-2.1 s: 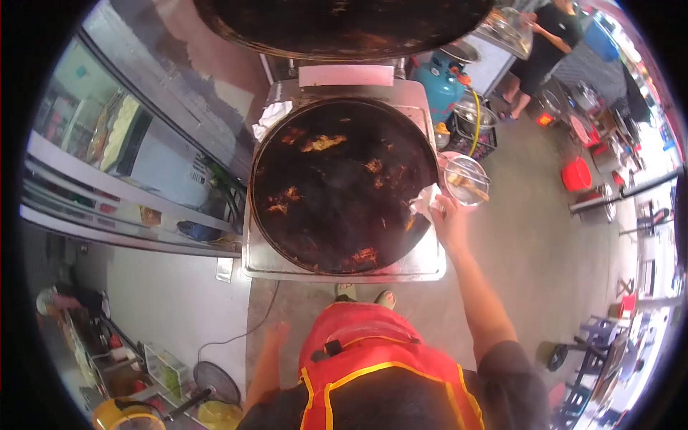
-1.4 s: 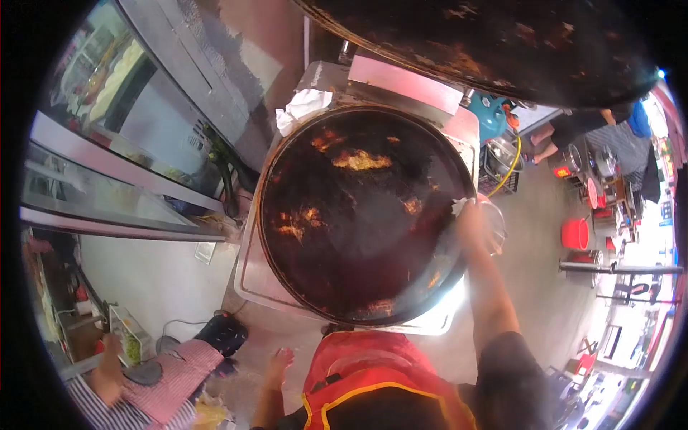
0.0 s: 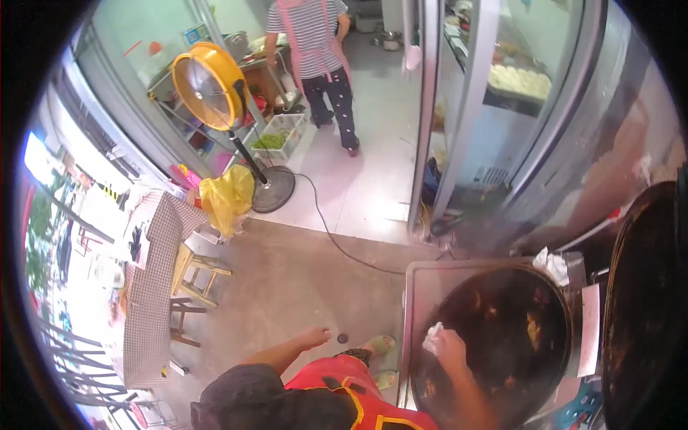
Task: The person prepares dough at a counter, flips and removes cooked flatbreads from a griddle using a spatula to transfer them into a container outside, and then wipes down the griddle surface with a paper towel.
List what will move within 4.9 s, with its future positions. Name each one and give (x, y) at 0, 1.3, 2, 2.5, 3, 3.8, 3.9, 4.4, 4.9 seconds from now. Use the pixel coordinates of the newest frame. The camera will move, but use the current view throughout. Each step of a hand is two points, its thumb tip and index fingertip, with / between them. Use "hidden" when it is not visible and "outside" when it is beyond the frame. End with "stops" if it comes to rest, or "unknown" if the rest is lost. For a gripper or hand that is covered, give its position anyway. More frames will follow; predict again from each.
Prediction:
crumpled white paper towel: (432, 338) (556, 356) (551, 366) (499, 290) (564, 343) (558, 365) (549, 364) (463, 377) (457, 372)
left hand: (332, 333)/(330, 334) (319, 333)/(318, 335) (339, 326)/(336, 326) (324, 326)/(321, 328) (330, 325)/(327, 325) (334, 331)/(331, 330) (328, 331)/(328, 332) (330, 372)/(330, 371) (300, 360)/(299, 356)
right hand: (439, 339)/(440, 338) (554, 356)/(554, 355) (549, 368)/(550, 364) (497, 300)/(503, 290) (560, 351)/(563, 348) (552, 371)/(556, 367) (546, 369)/(549, 366) (463, 385)/(467, 379) (451, 381)/(453, 377)

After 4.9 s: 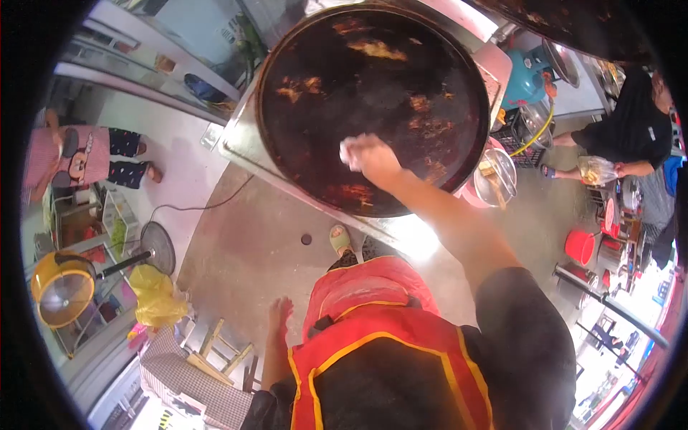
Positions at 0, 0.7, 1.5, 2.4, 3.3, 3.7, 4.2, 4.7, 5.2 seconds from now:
crumpled white paper towel: (348, 152) (284, 89) (388, 203) (329, 157) (342, 141) (429, 113) (457, 116) (428, 189) (458, 73)
left hand: (283, 300)/(283, 297) (289, 335)/(293, 334) (299, 313)/(304, 311) (316, 317)/(321, 315) (308, 312)/(313, 311) (305, 303)/(309, 302) (307, 303)/(311, 302) (311, 296)/(313, 295) (321, 301)/(323, 301)
right hand: (357, 163)/(352, 158) (286, 86)/(289, 85) (401, 202)/(385, 211) (337, 151)/(332, 153) (359, 139)/(356, 141) (426, 116)/(429, 120) (455, 116)/(457, 118) (436, 186)/(431, 186) (460, 72)/(458, 73)

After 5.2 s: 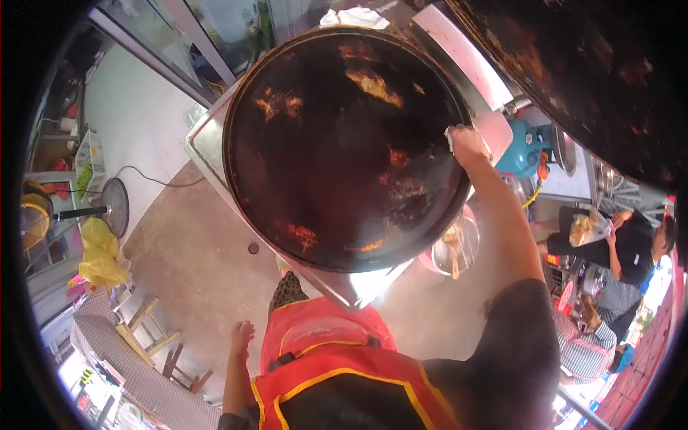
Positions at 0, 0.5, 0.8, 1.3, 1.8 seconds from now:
crumpled white paper towel: (451, 137) (393, 96) (338, 140) (109, 240) (78, 179)
left hand: (247, 323)/(249, 323) (244, 331)/(248, 329) (224, 304)/(228, 301) (105, 280)/(105, 273) (66, 196)/(71, 195)
right hand: (454, 136)/(452, 136) (407, 101)/(404, 94) (347, 148)/(346, 119) (113, 245)/(109, 232) (85, 176)/(87, 166)

